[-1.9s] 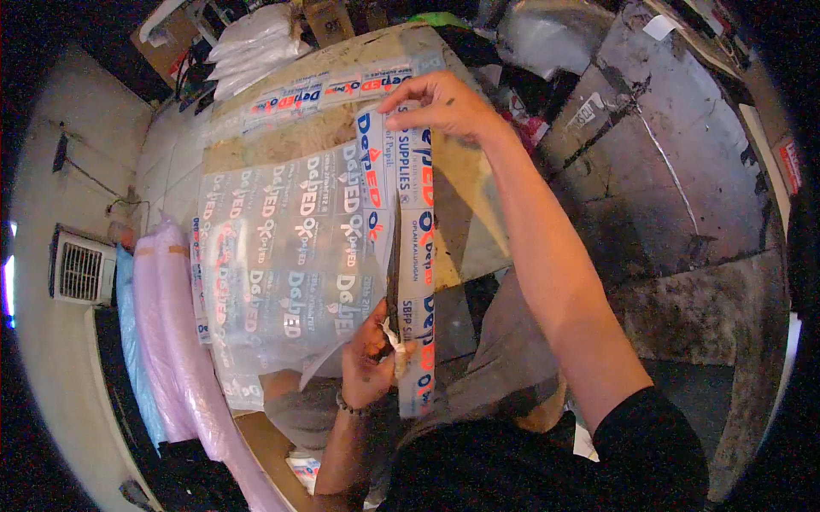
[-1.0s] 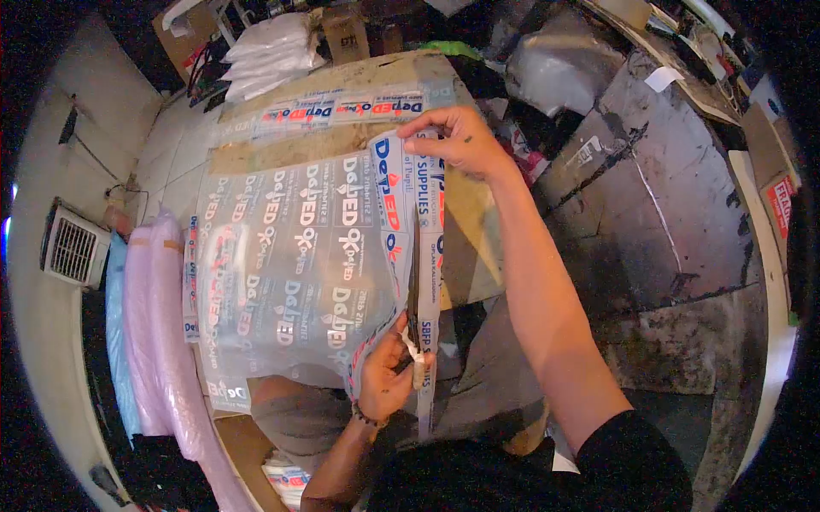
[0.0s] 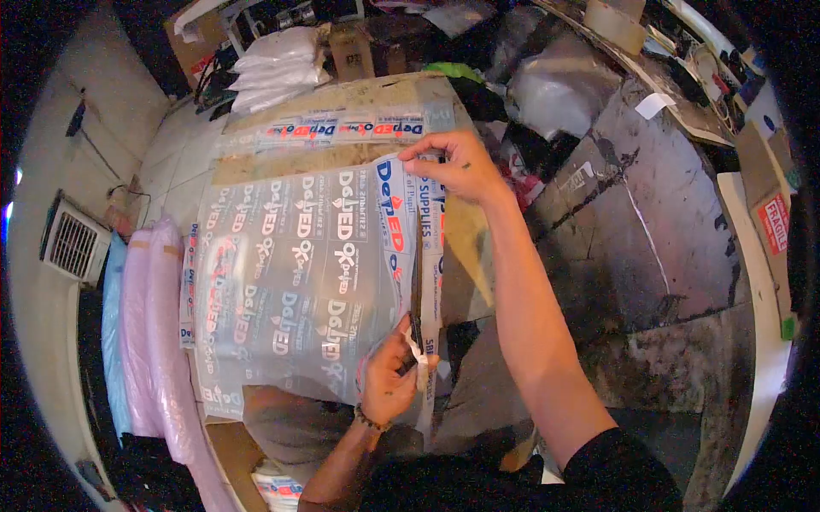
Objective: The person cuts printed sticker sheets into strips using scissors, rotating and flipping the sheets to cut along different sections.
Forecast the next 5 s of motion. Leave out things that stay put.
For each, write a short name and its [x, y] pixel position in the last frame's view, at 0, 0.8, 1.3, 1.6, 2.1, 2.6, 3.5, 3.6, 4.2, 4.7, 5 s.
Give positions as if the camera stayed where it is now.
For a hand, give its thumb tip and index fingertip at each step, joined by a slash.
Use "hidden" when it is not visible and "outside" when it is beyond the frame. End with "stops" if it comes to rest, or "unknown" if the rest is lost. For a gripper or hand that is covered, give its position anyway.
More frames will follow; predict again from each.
black metal scissors: [416, 311] [415, 302] [413, 298] [414, 296] [417, 295] [401, 300] [410, 281] stops
pair of printed sticker strips: [406, 271] [407, 270] [404, 265] [405, 262] [406, 262] [398, 263] [398, 256] stops
left hand: [432, 363]/[408, 318] [432, 350]/[406, 306] [430, 349]/[405, 306] [432, 343]/[402, 297] [435, 342]/[411, 299] [405, 354]/[384, 308] [432, 329]/[407, 284] stops
right hand: [410, 170]/[406, 160] [410, 168]/[405, 161] [407, 166]/[403, 158] [407, 168]/[402, 159] [410, 165]/[404, 157] [409, 167]/[404, 160] [422, 171]/[405, 162] [420, 170]/[403, 160] [422, 169]/[406, 159] [420, 169]/[404, 160] [426, 175]/[402, 158]

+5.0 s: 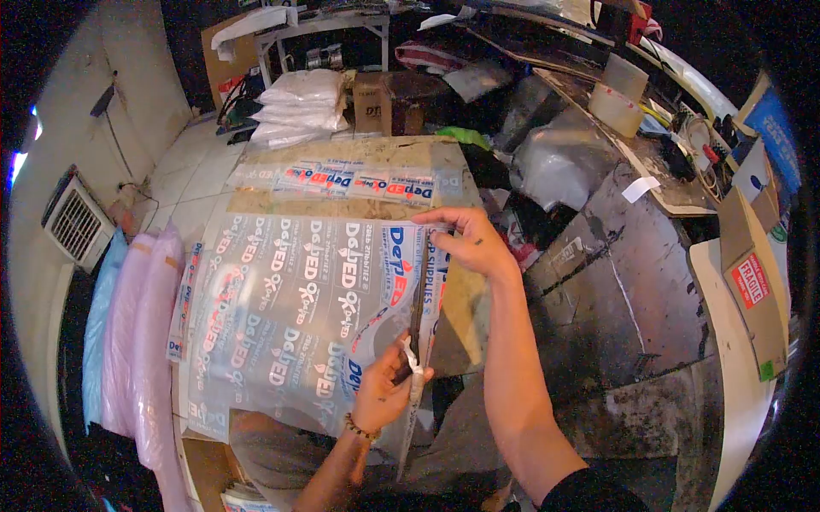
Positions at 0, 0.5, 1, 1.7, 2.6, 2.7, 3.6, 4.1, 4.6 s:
black metal scissors: [415, 330] [414, 324] [415, 321] [420, 318] [419, 314] [418, 315] [415, 306] [368, 335] [297, 301]
pair of printed sticker strips: [405, 307] [406, 306] [407, 306] [404, 310] [378, 335] [376, 335] [356, 325] [381, 338] [386, 350]
left hand: [429, 374]/[413, 332] [429, 369]/[412, 329] [426, 365]/[410, 324] [432, 363]/[418, 326] [432, 353]/[419, 314] [431, 350]/[419, 311] [420, 342]/[419, 308] [360, 377]/[363, 337] [302, 343]/[290, 311]
right hand: [435, 241]/[416, 224] [436, 243]/[420, 223] [437, 242]/[418, 222] [441, 250]/[416, 232] [450, 251]/[431, 230] [453, 250]/[432, 229] [456, 251]/[434, 226] [458, 242]/[447, 216] [461, 231]/[452, 207]

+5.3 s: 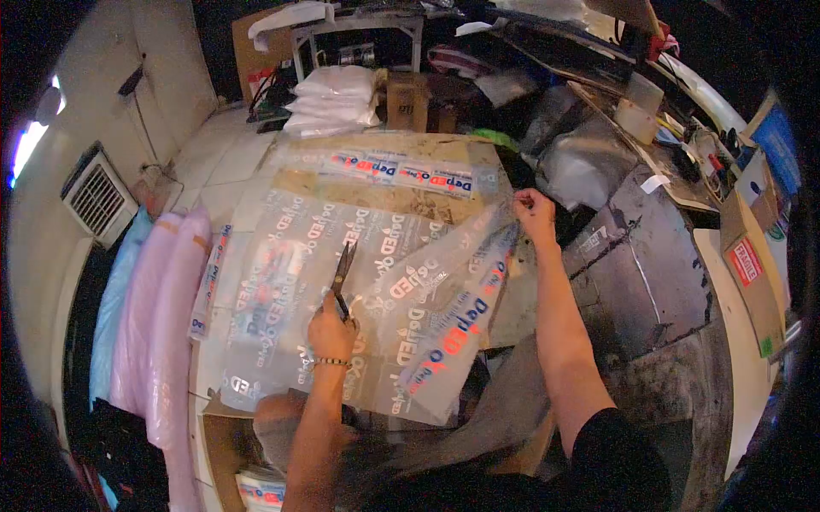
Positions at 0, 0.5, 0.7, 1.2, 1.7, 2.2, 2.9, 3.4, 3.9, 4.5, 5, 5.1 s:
black metal scissors: [340, 282] [336, 289] [337, 284] [342, 271] [342, 261] [349, 258] [351, 278] [356, 284] [345, 275] [354, 275] [360, 279] [367, 279]
pair of printed sticker strips: [464, 314] [408, 194] [393, 178] [352, 172] [334, 110] [375, 173] [386, 174] stops
printed sticker sheet: [429, 275] [429, 275] [429, 275] [429, 275] [429, 275] [429, 275] [476, 320] [481, 309] [416, 293] [401, 300] stops
left hand: [348, 321]/[329, 294] [349, 322]/[330, 297] [348, 319]/[331, 296] [347, 321]/[332, 288] [351, 320]/[334, 284] [353, 317]/[337, 284] [352, 318]/[342, 292] [363, 313]/[353, 288] [355, 305]/[345, 282] [362, 305]/[342, 279] [363, 310]/[347, 278] [367, 310]/[351, 278]
right hand: [513, 206]/[517, 198] [442, 108]/[439, 93] [400, 88]/[382, 74] [313, 84]/[310, 72] [378, 59]/[385, 53] [443, 182]/[442, 176] [519, 324]/[530, 290] [537, 281]/[532, 265] [387, 308]/[394, 271] [403, 361]/[400, 337] [408, 412]/[419, 368] [407, 394]/[419, 358]

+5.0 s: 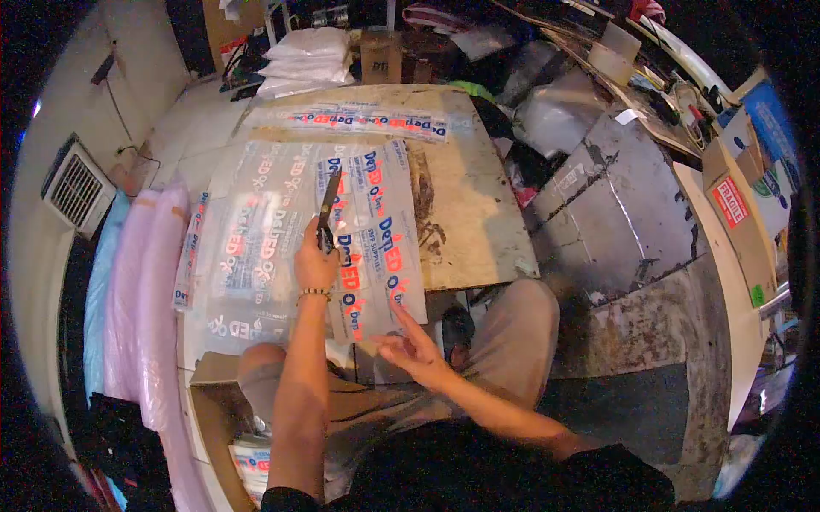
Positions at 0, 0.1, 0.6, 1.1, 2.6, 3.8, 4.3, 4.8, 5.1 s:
black metal scissors: [325, 214] [332, 213] [285, 228] [364, 414] [385, 383] [292, 268] stops
printed sticker sheet: [374, 237] [376, 237] [377, 232] [377, 233] [384, 229] [383, 221] [382, 217] [392, 222] [391, 221]
left hand: [334, 250]/[315, 218] [338, 250]/[320, 218] [306, 268]/[280, 250] [382, 449]/[362, 411] [404, 416]/[387, 383] [181, 328]/[131, 295] [166, 509]/[133, 491] [246, 453]/[216, 424] [218, 461]/[187, 427]
right hand: [382, 354]/[392, 306] [381, 335]/[392, 296] [393, 316]/[400, 292] [392, 315]/[403, 291] [396, 312]/[407, 287] [403, 304]/[410, 277] [409, 294]/[414, 272] [401, 307]/[410, 278] [399, 307]/[410, 279]

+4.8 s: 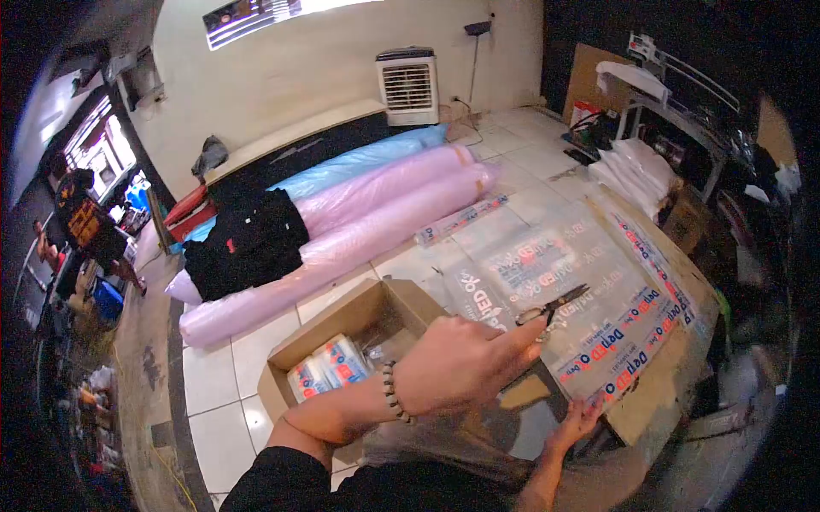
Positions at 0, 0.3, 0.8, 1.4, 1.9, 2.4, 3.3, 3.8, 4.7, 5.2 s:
black metal scissors: [551, 307] [551, 307] [551, 307] [561, 303] [557, 317] [517, 423] [543, 423] [548, 419] [564, 406] [568, 405]
left hand: [531, 356]/[534, 324] [515, 340]/[523, 304] [532, 318]/[530, 308] [545, 326]/[548, 312] [537, 336]/[545, 315] [492, 459]/[505, 437] [527, 452]/[536, 437] [528, 453]/[536, 436] [548, 439]/[555, 418] [556, 435]/[563, 417]

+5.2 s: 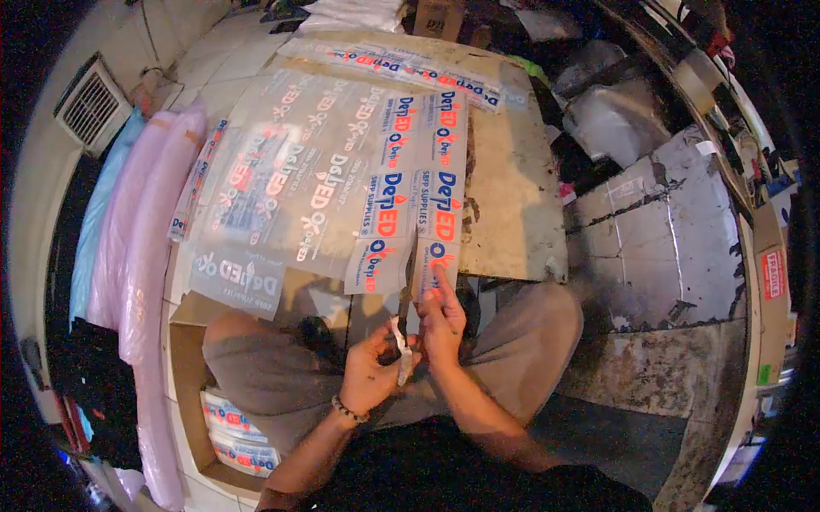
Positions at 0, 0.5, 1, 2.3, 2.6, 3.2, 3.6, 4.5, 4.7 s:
black metal scissors: [404, 305] [405, 298] [409, 280] [409, 256] [414, 245] [413, 237] [414, 236] [418, 223] [418, 222]
printed sticker sheet: [415, 189] [417, 185] [419, 185] [420, 184] [423, 180] [423, 179] stops
left hand: [416, 355]/[407, 327] [415, 350]/[410, 328] [417, 334]/[407, 306] [422, 314]/[413, 286] [426, 307]/[418, 280] [421, 298]/[411, 270] [422, 293]/[414, 268] [428, 275]/[421, 248] [425, 276]/[418, 248]

